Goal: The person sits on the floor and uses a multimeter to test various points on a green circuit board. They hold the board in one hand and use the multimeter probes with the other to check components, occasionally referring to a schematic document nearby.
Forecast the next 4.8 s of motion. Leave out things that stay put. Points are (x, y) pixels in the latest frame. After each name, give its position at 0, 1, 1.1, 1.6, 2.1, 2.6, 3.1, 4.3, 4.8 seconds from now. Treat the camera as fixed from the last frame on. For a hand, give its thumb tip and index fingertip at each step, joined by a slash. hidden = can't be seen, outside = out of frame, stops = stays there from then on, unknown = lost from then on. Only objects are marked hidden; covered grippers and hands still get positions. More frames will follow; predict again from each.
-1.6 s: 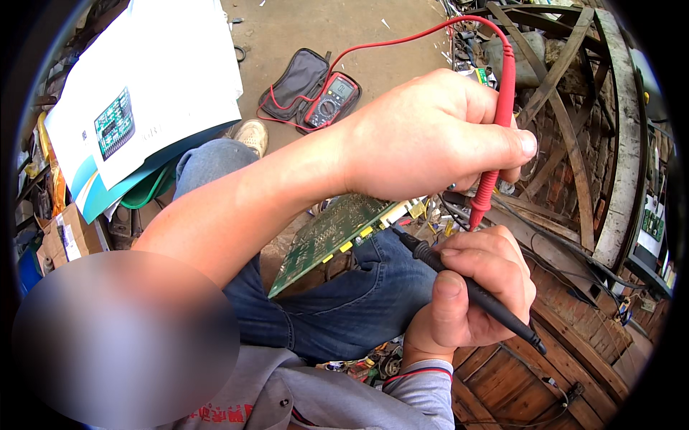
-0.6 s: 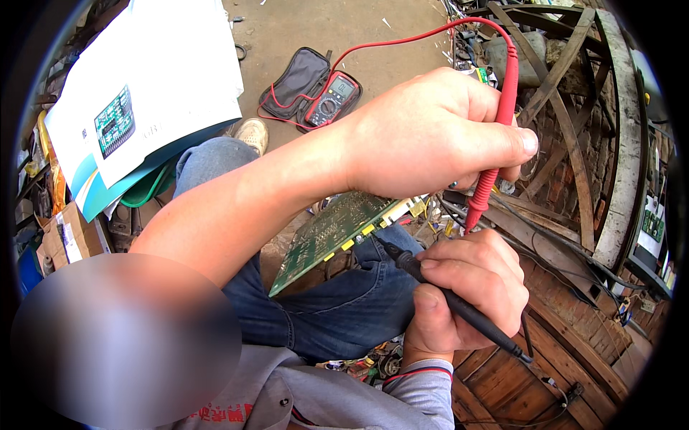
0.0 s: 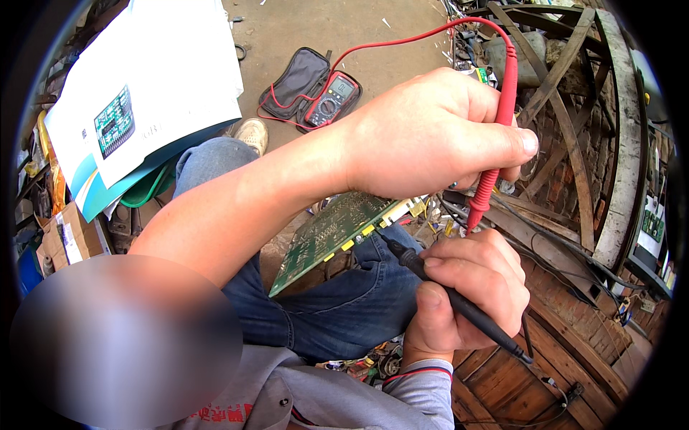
green circuit board: (350, 221) (351, 222) (351, 221) (351, 223) (351, 224) (350, 225) (348, 225) (358, 215) (337, 179)
red multimeter probe: (498, 144) (500, 145) (499, 144) (499, 145) (499, 146) (499, 146) (508, 145) (494, 128) (443, 69)
black multimeter probe: (455, 301) (462, 295) (465, 295) (464, 292) (462, 292) (459, 293) (456, 297) (515, 309) (471, 244)
right hand: (415, 276)/(436, 260) (422, 271)/(448, 254) (425, 270)/(450, 253) (423, 266)/(447, 246) (420, 267)/(445, 247) (417, 270)/(443, 250) (414, 278)/(439, 257) (535, 352)/(520, 312) (416, 230)/(448, 178)

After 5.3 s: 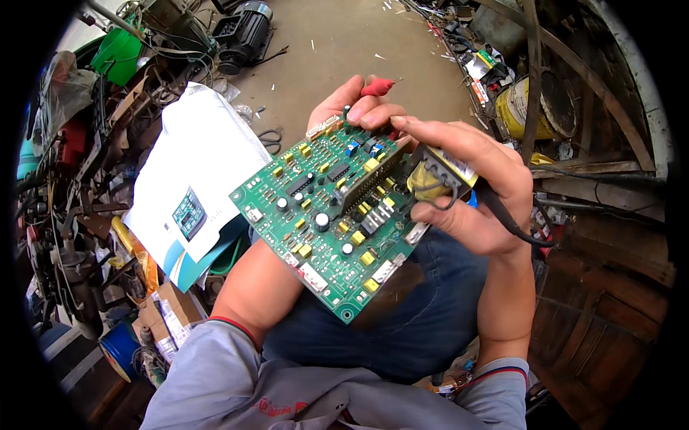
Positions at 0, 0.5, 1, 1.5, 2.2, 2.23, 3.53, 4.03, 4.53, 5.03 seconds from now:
green circuit board: (334, 213) (378, 223) (393, 242) (382, 259) (383, 265) (383, 264) (365, 261) (382, 255) stops
red multimeter probe: (375, 87) (402, 105) (409, 127) (412, 127) stops
black multimeter probe: (487, 195) (521, 199) (512, 177) (493, 205) (490, 213) (491, 213) hidden (495, 222) stops
left hand: (355, 73)/(389, 76) (416, 101)/(438, 124) (427, 143)/(444, 153) (424, 127)/(441, 146) (431, 125)/(447, 151) (431, 125)/(447, 150) (428, 125)/(441, 148) (432, 123)/(455, 151) stops
right hand: (414, 226)/(420, 125) (444, 229)/(451, 150) (446, 212)/(442, 164) (430, 238)/(430, 179) stops

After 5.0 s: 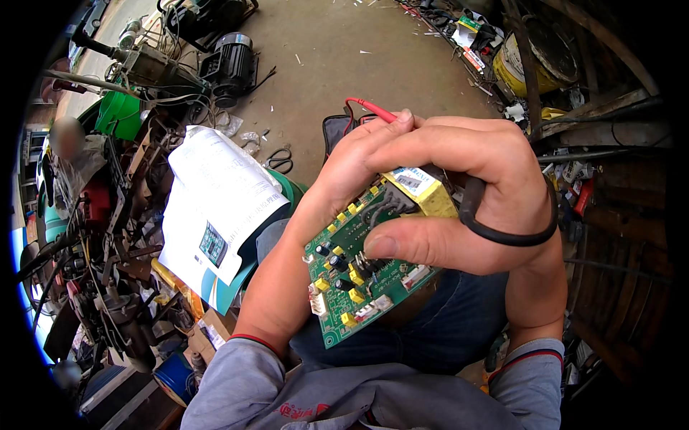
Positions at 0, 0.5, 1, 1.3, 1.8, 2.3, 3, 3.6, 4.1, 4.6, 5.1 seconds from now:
green circuit board: (361, 252) (360, 252) (358, 250) (365, 242) (362, 239) (368, 234) (367, 236) (372, 233) (371, 233) (395, 238) (425, 234)
red multimeter probe: (385, 115) (388, 116) (383, 112) (381, 112) (374, 111) (376, 111) (371, 110) (369, 109) (367, 109) (380, 116) (394, 128)
black multimeter probe: (473, 196) (472, 210) (475, 214) (475, 190) (467, 170) (470, 167) (471, 172) (478, 177) (476, 176) (484, 140) (496, 118)
left hand: (402, 109)/(432, 131) (400, 104)/(431, 130) (393, 98)/(421, 121) (392, 101)/(419, 122) (391, 101)/(420, 124) (393, 105)/(415, 126) (390, 103)/(419, 126) (372, 93)/(401, 112) (370, 92)/(401, 110) (403, 109)/(421, 123) (397, 128)/(437, 131)
right hand: (393, 248)/(387, 166) (385, 263)/(381, 168) (385, 276)/(378, 167) (400, 268)/(386, 155) (396, 242)/(375, 151) (392, 220)/(381, 147) (395, 237)/(380, 151) (416, 263)/(391, 146) (417, 269)/(389, 147) (453, 246)/(404, 134) (433, 199)/(411, 105)

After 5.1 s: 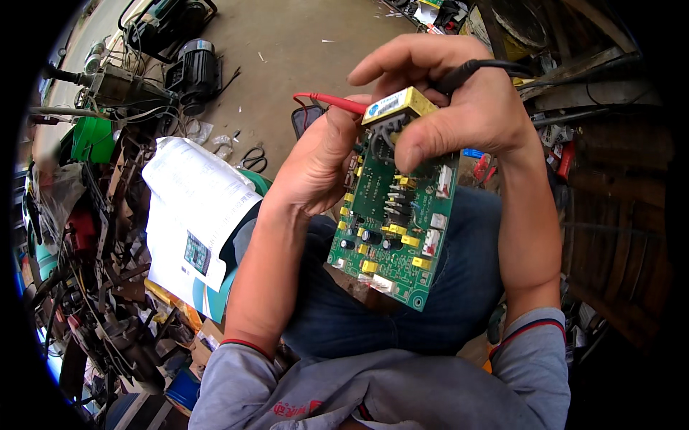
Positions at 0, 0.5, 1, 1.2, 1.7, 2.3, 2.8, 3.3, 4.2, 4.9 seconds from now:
green circuit board: (396, 210) (394, 162) (360, 115) (364, 114) stops
red multimeter probe: (350, 105) (299, 92) (242, 105) (247, 104) (254, 104) stops
black multimeter probe: (454, 77) (513, 59) (470, 98) (469, 94) (473, 89) (471, 90) (469, 92) (470, 90) (471, 91) (472, 85)
left hand: (347, 102)/(398, 103) (337, 108)/(355, 77) (295, 110)/(282, 67) (299, 108)/(288, 65) (295, 109)/(300, 61) (294, 109)/(296, 62) (282, 104)/(299, 56) (298, 108)/(293, 64) (287, 105)/(297, 63) (302, 103)/(300, 61)
right hand: (397, 172)/(363, 78) (442, 23)/(425, 13) (395, 94)/(368, 60) (395, 86)/(369, 58) (394, 78)/(375, 58) (391, 83)/(375, 58) (400, 82)/(372, 61) (389, 82)/(376, 59) (389, 85)/(376, 60) (394, 77)/(377, 60)

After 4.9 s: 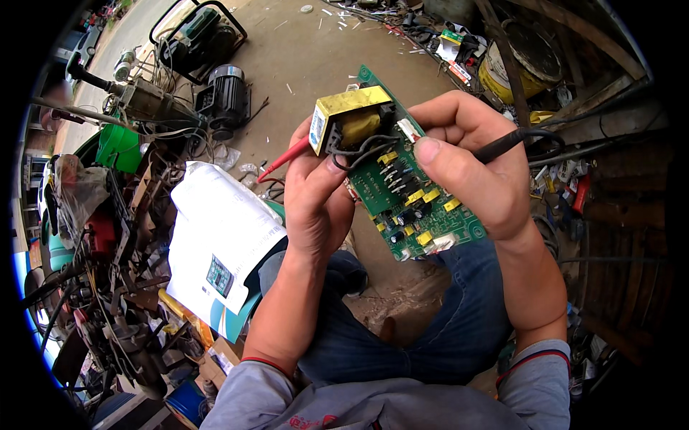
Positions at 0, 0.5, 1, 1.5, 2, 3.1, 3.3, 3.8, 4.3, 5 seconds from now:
green circuit board: (396, 172) (416, 166) (400, 172) (375, 181) (371, 180) (376, 177) (373, 179) (435, 158) (427, 166) (400, 169)
red multimeter probe: (294, 150) (318, 145) (302, 144) (313, 128) (311, 127) (313, 126) (298, 137) (345, 125) (334, 113) (323, 113)
black multimeter probe: (489, 152) (509, 115) (507, 114) (485, 138) (485, 146) (492, 151) (489, 151) (552, 122) (558, 190) (524, 189)
left hand: (338, 158)/(335, 111) (340, 147)/(341, 111) (310, 128)/(326, 112) (287, 130)/(322, 109) (287, 131)/(320, 108) (295, 125)/(323, 105) (299, 122)/(325, 106) (351, 107)/(365, 101) (353, 96)/(370, 98) (340, 96)/(358, 98)
right hand: (422, 145)/(407, 123) (457, 115)/(435, 111) (457, 122)/(428, 112) (439, 144)/(415, 126) (435, 150)/(413, 124) (442, 157)/(417, 123) (447, 154)/(426, 118) (507, 120)/(485, 90) (514, 175)/(513, 144) (476, 173)/(472, 156)

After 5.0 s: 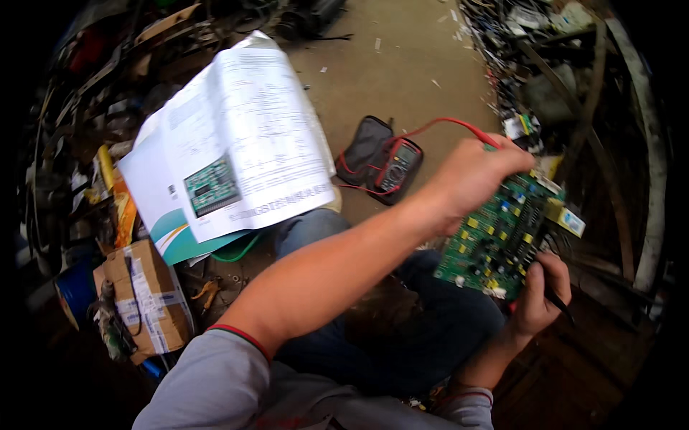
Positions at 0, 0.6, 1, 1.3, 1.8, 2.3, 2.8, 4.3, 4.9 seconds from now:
green circuit board: (501, 231) (502, 243) (504, 257) (506, 258) (520, 250) (510, 244) (504, 247) (502, 257) (503, 257)
red multimeter probe: (492, 143) (488, 153) (489, 166) (491, 165) (487, 169) (497, 169) (497, 174) (498, 183) (501, 187)
black multimeter probe: (554, 299) (542, 304) (543, 315) (545, 317) (550, 320) (565, 345) (548, 327) (542, 343) (544, 339)
left hand: (527, 156)/(527, 166) (524, 165)/(529, 182) (524, 181)/(526, 195) (527, 179)/(528, 195) (525, 172)/(539, 192) (527, 188)/(536, 195) (527, 198)/(530, 203) (525, 204)/(528, 209) (527, 208)/(530, 214)
right hand: (533, 268)/(539, 256) (527, 273)/(534, 262) (528, 287)/(536, 273) (529, 288)/(536, 275) (534, 288)/(542, 273) (589, 374)/(584, 332) (536, 312)/(548, 303) (529, 318)/(543, 316) (531, 313)/(542, 312)

